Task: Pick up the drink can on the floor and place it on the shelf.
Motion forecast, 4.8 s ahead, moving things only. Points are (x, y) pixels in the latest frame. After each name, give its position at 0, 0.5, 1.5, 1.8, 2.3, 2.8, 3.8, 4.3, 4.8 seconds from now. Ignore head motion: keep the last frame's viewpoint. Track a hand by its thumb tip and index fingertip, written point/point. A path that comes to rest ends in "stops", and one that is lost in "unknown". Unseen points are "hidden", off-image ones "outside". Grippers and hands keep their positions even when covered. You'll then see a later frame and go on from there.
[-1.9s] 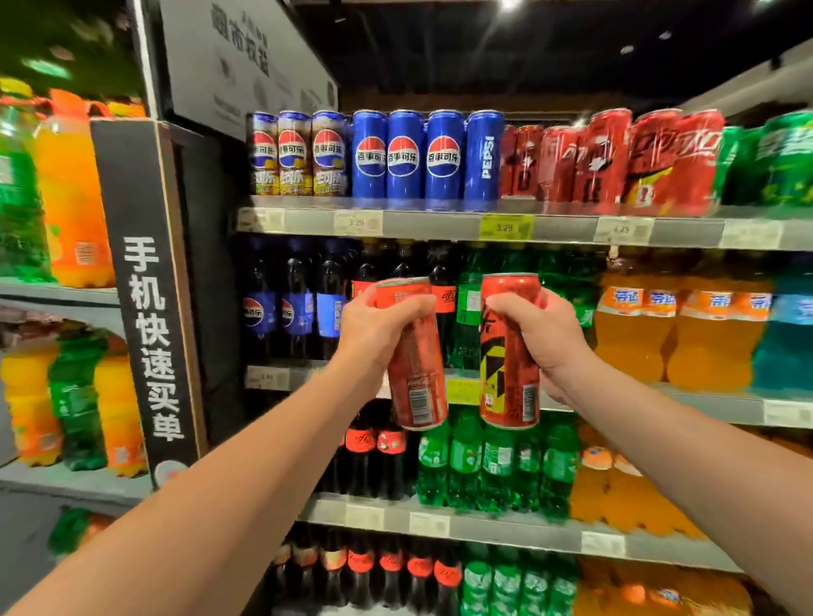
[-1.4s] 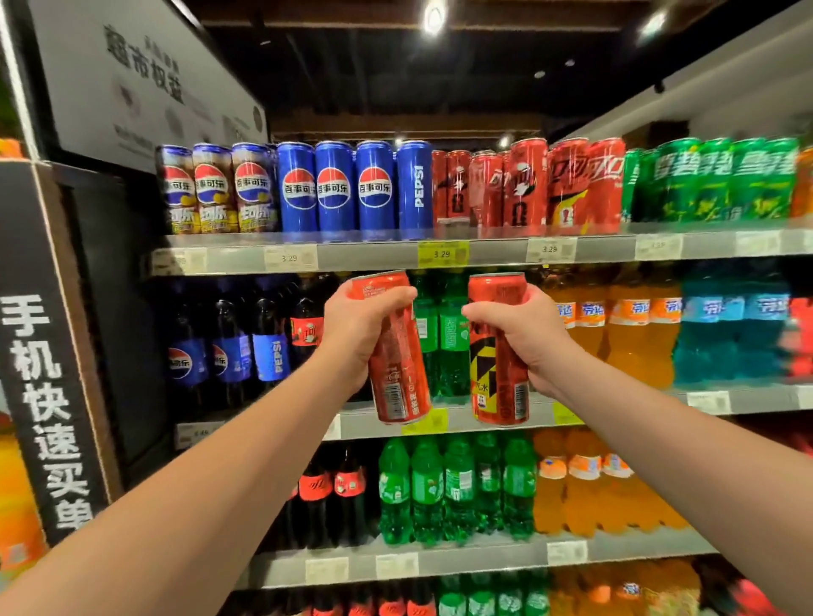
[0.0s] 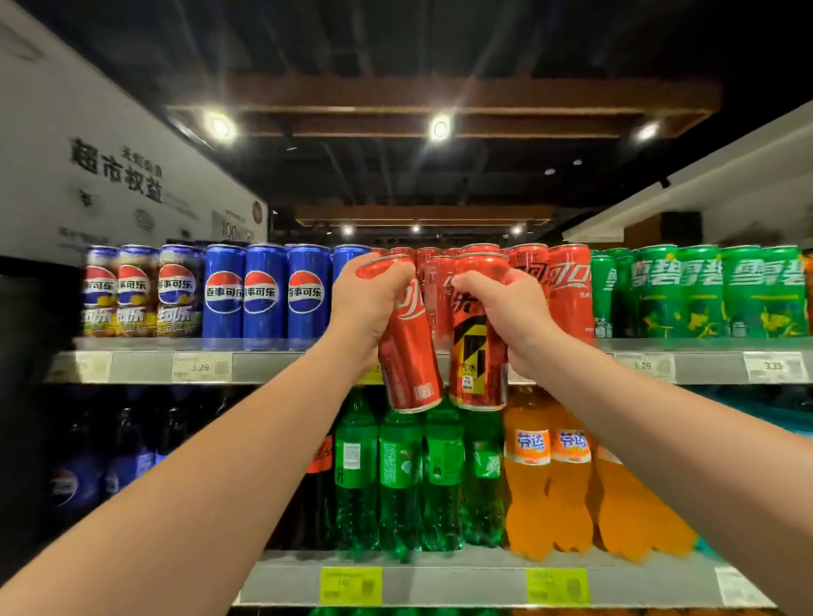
red Coca-Cola can: (403, 334) (374, 301) (363, 321) (363, 323) (358, 328) (358, 329) (363, 329) (400, 309) (417, 267)
red cola can with black and yellow graphic: (479, 333) (435, 285) (427, 298) (425, 295) (412, 296) (414, 295) (412, 296) hidden hidden
left hand: (422, 269)/(407, 261) (391, 237)/(353, 225) (369, 260)/(342, 249) (370, 262)/(335, 248) (361, 267)/(328, 252) (363, 269)/(338, 259) (367, 271)/(348, 265) (409, 247)/(399, 249) (363, 245)/(410, 267)
right hand: (448, 277)/(460, 275) (406, 229)/(431, 229) (401, 259)/(438, 251) (402, 300)/(440, 278) (399, 309)/(416, 296) (400, 314)/(424, 308) (404, 311)/(423, 310) (384, 323)/(392, 305) (394, 270)/(422, 260)

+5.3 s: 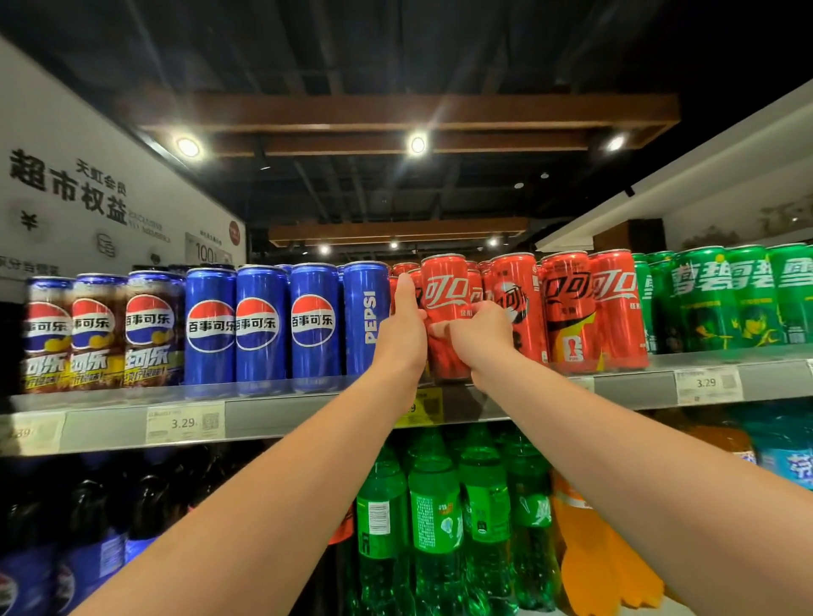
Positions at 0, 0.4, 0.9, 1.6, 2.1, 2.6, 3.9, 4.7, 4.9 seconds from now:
red Coca-Cola can: (447, 315) (452, 315) (466, 312) stops
left hand: (408, 273)/(443, 305) (410, 273)/(434, 307) (430, 267)/(450, 304) (447, 308)/(456, 337) (434, 484)/(413, 492) outside outside unknown
right hand: (425, 323)/(449, 311) (441, 317)/(451, 315) (477, 300)/(456, 327) (492, 338)/(493, 363) (495, 461)/(521, 468) outside outside outside unknown

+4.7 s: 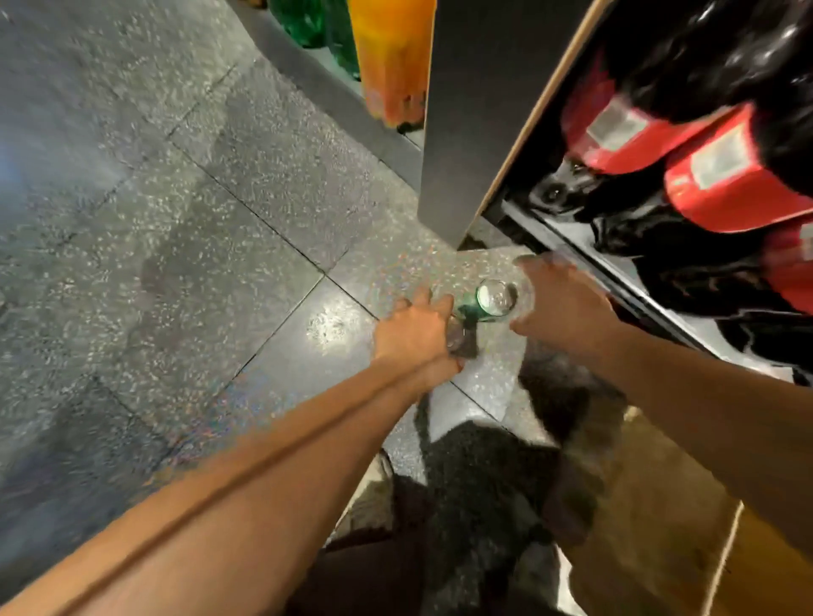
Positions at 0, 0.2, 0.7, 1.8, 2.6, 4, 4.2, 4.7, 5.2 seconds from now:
green Sprite can: (486, 302) (477, 303) (515, 289) hidden hidden hidden hidden hidden hidden
orange Fanta can: (453, 333) (449, 333) (435, 323) hidden hidden hidden hidden hidden hidden
left hand: (460, 357)/(448, 299) (454, 359)/(446, 309) (445, 347)/(431, 292) unknown
right hand: (514, 320)/(517, 261) (481, 329)/(481, 271) (522, 310)/(529, 248) unknown

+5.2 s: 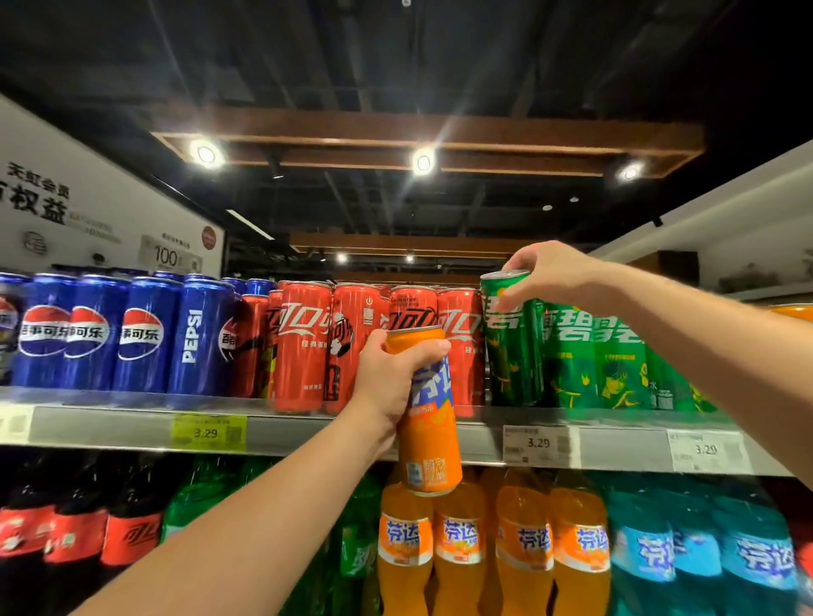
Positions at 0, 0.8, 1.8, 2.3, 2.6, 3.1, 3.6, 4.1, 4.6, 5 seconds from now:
orange Fanta can: (426, 411) (428, 412) (561, 425) (689, 451) (801, 492) outside outside (774, 346) (766, 355) (758, 360)
left hand: (447, 347)/(424, 337) (453, 347)/(428, 335) (593, 338)/(573, 346) (600, 347)/(654, 387) (685, 376)/(732, 415) outside (806, 345)/(812, 379) (732, 348)/(735, 381) (709, 351)/(708, 382) (709, 365)/(708, 392)
right hand: (489, 308)/(498, 287) (503, 318)/(498, 307) (563, 459)/(529, 415) (661, 474)/(648, 442) (770, 512)/(755, 480) outside outside (756, 348)/(767, 342) (748, 358)/(769, 355) (745, 362)/(762, 359)

